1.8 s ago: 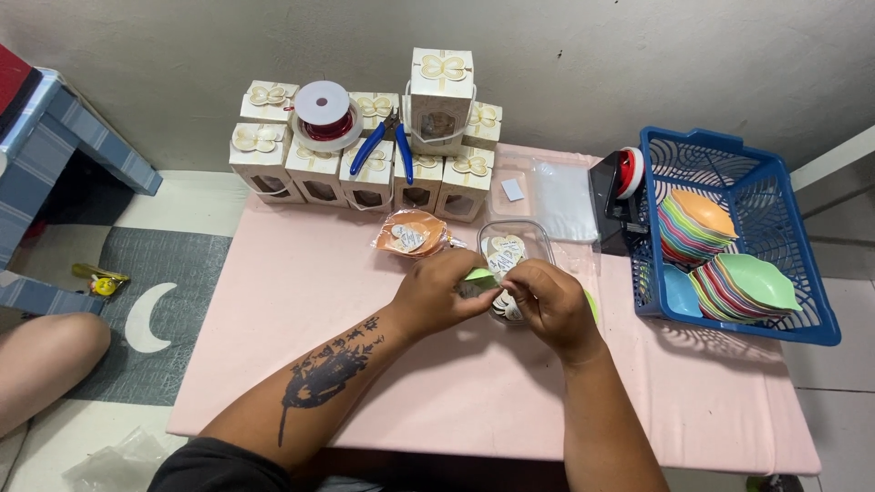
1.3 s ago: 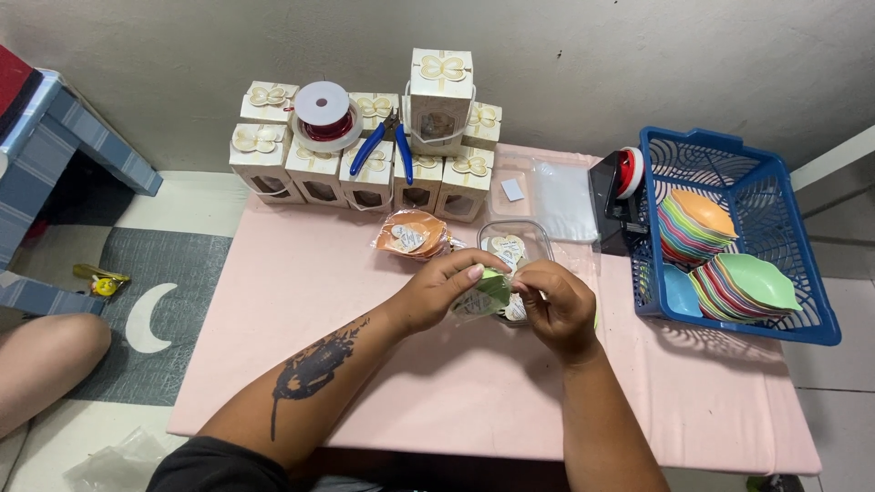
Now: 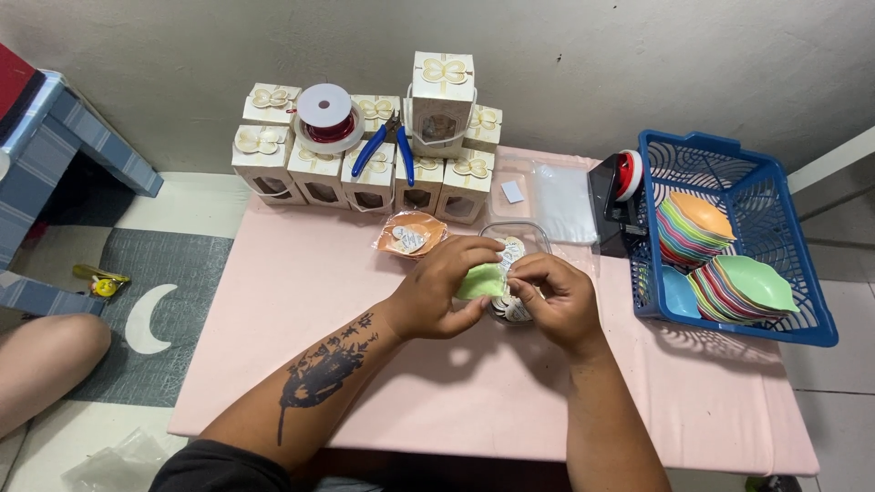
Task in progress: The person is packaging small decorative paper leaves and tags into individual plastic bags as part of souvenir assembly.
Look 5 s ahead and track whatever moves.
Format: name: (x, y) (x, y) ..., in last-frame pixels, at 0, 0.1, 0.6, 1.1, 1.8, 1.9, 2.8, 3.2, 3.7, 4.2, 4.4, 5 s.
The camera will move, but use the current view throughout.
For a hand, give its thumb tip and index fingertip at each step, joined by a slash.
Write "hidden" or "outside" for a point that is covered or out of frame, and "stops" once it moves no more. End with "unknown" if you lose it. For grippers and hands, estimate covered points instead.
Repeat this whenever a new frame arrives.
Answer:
green leaf dish with tag in clear bag: (479, 283) (481, 284) (477, 286) (478, 278) (470, 250) (470, 248) (475, 289) (475, 306) (469, 317) (479, 299) (478, 314) (454, 326)
left hand: (493, 297)/(502, 259) (489, 299)/(505, 255) (494, 298)/(494, 268) (494, 288)/(494, 254) (484, 262)/(476, 281) (486, 264)/(476, 281) (503, 300)/(491, 267) (499, 297)/(488, 272) (494, 302)/(495, 293) (495, 301)/(494, 298) (498, 303)/(498, 303) (493, 293)/(501, 301)
right hand: (508, 278)/(511, 281) (507, 281)/(510, 281) (500, 280)/(498, 277) (505, 270)/(498, 273) (496, 268)/(494, 269) (501, 268)/(498, 267) (504, 285)/(497, 282) (503, 280)/(495, 277) (496, 283)/(492, 286) (504, 284)/(492, 276) (508, 284)/(494, 282) (489, 300)/(487, 285)

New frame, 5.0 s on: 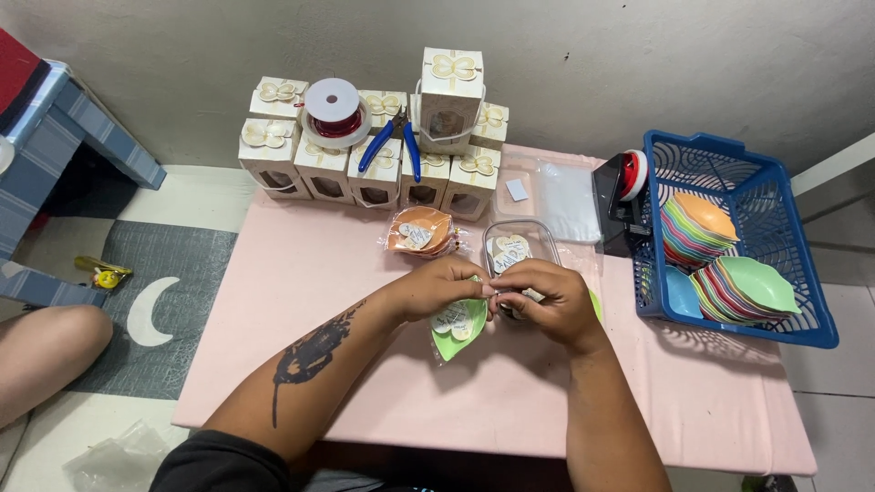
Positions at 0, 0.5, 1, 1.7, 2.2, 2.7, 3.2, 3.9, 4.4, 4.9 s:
green leaf dish with tag in clear bag: (458, 323) (460, 322) (469, 294) (477, 291) (461, 318) (471, 307) (474, 311) (473, 317) stops
left hand: (497, 291)/(505, 299) (496, 300)/(500, 301) (490, 295)/(492, 285) (496, 295)/(495, 288) (502, 288)/(504, 290) (498, 292)/(498, 284) (504, 281)/(505, 282) (506, 298)/(504, 299) stops
right hand: (494, 297)/(491, 282) (498, 289)/(496, 288) (501, 284)/(502, 282) (507, 278)/(515, 309) (497, 293)/(494, 269) (503, 280)/(504, 279) (570, 239)/(566, 247) (580, 301)/(572, 293) (580, 295)/(574, 289) (581, 307)/(572, 300)

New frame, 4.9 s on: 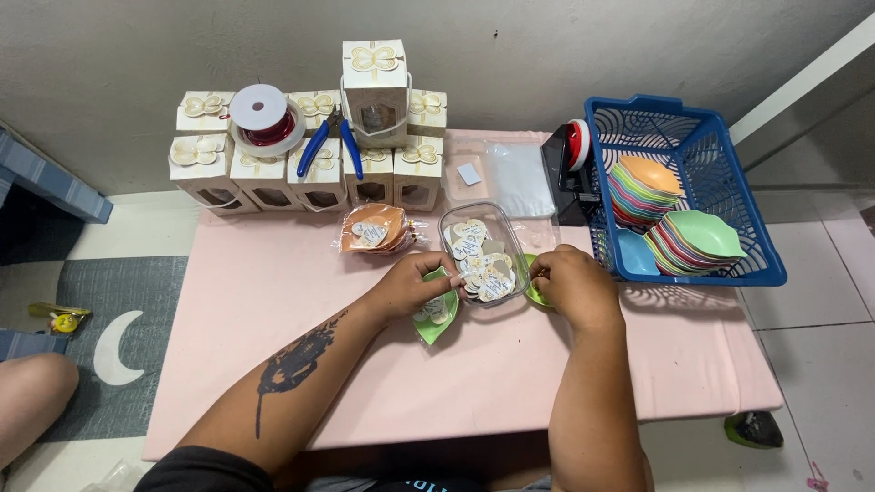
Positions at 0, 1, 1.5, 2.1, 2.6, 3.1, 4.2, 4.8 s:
green leaf dish with tag in clear bag: (435, 309) (435, 310) (436, 309) (440, 299) (444, 294) (448, 292) (444, 289) (441, 290)
red twist tie: hidden hidden (531, 246) (458, 266) (462, 271) (464, 273) (455, 269) hidden
left hand: (467, 287)/(465, 286) (466, 287)/(464, 287) (468, 285)/(466, 284) (455, 263)/(456, 260) (459, 270)/(461, 269) (459, 274)/(463, 277) (455, 268)/(451, 275) (454, 265)/(454, 267)
right hand: (542, 282)/(533, 276) (536, 280)/(537, 283) (533, 251)/(533, 243) (462, 271)/(463, 261) (467, 282)/(482, 255) (462, 286)/(465, 263) (462, 272)/(462, 261) (463, 275)/(464, 263)

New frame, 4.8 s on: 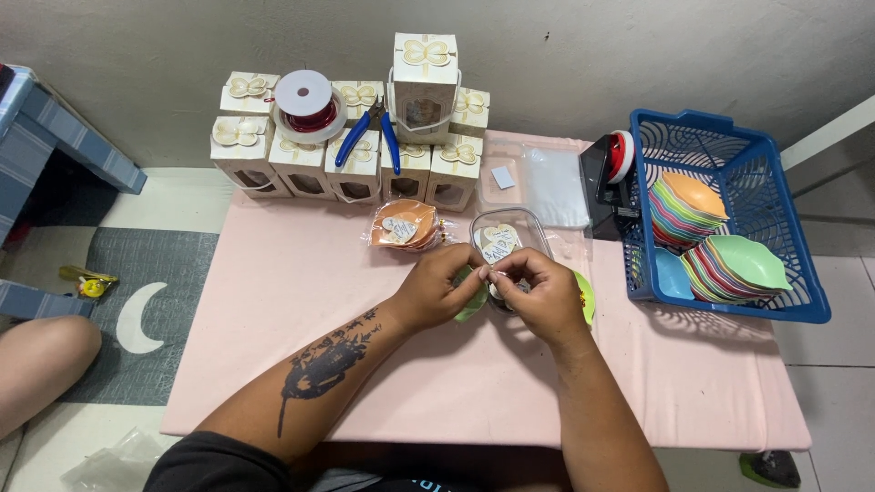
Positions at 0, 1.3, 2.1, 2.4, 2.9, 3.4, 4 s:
left hand: (485, 269)/(484, 271) (482, 267)/(483, 258) (491, 272)/(493, 260) (490, 268)/(498, 260) (485, 266)/(489, 257) stops
right hand: (492, 279)/(494, 267) (494, 269)/(494, 265) (499, 263)/(499, 264) stops

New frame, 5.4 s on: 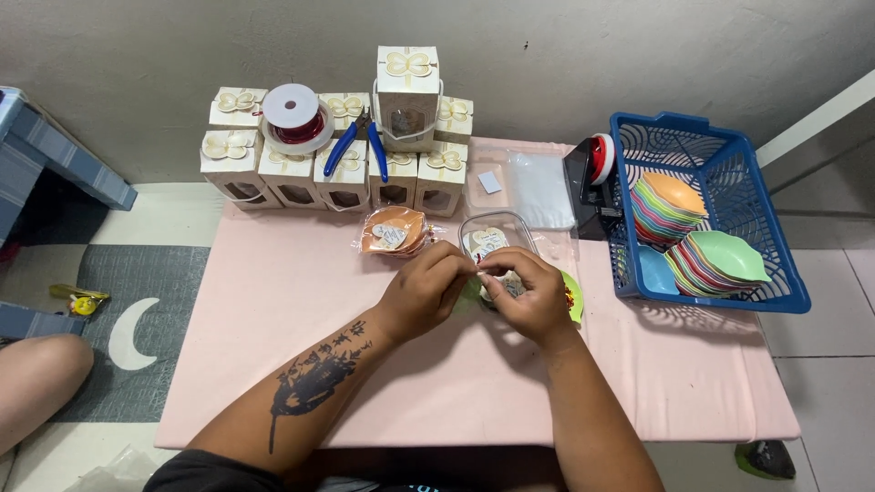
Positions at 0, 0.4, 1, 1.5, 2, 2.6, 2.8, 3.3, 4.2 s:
green leaf dish with tag in clear bag: (472, 288) (471, 288) (468, 288) (465, 301) (464, 304) (461, 306) (461, 307) (459, 306) (469, 296)
left hand: (471, 270)/(473, 273) (474, 272)/(476, 276) (471, 266)/(475, 265) (474, 271)/(477, 248) (474, 269)/(476, 256) (470, 264)/(473, 260) (470, 262)/(471, 260) (469, 264)/(470, 263) (476, 274)/(478, 256)

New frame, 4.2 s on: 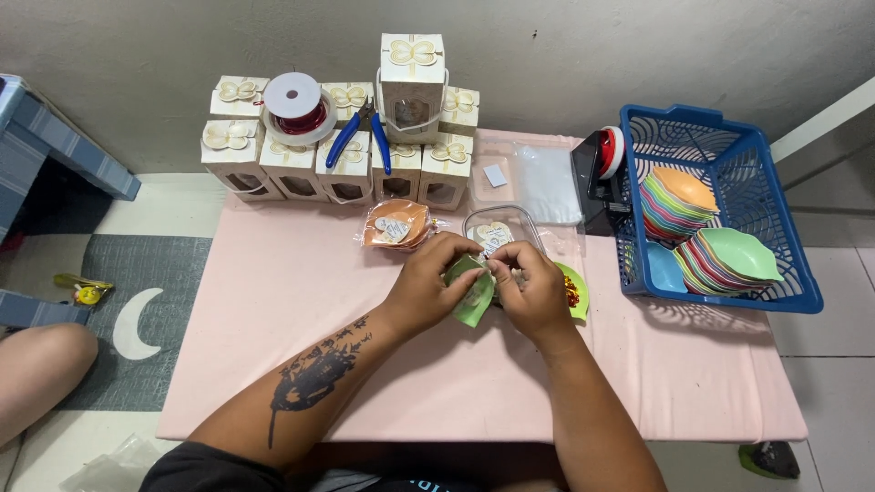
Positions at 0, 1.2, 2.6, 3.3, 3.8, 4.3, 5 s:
green leaf dish with tag in clear bag: (472, 291) (455, 311) (458, 305) (450, 310) (455, 306) (460, 278) (463, 281)
left hand: (479, 269)/(481, 251) (480, 282)/(482, 275) (478, 283)/(480, 273) (474, 275)/(476, 269) (480, 280)/(476, 265) (476, 273)/(482, 270) (480, 274)/(489, 258)
right hand: (492, 260)/(494, 261) (490, 271)/(480, 271) (488, 280)/(487, 271) (485, 274)/(479, 271) (484, 270)/(480, 265) (484, 271)/(485, 258) (488, 267)/(488, 261)

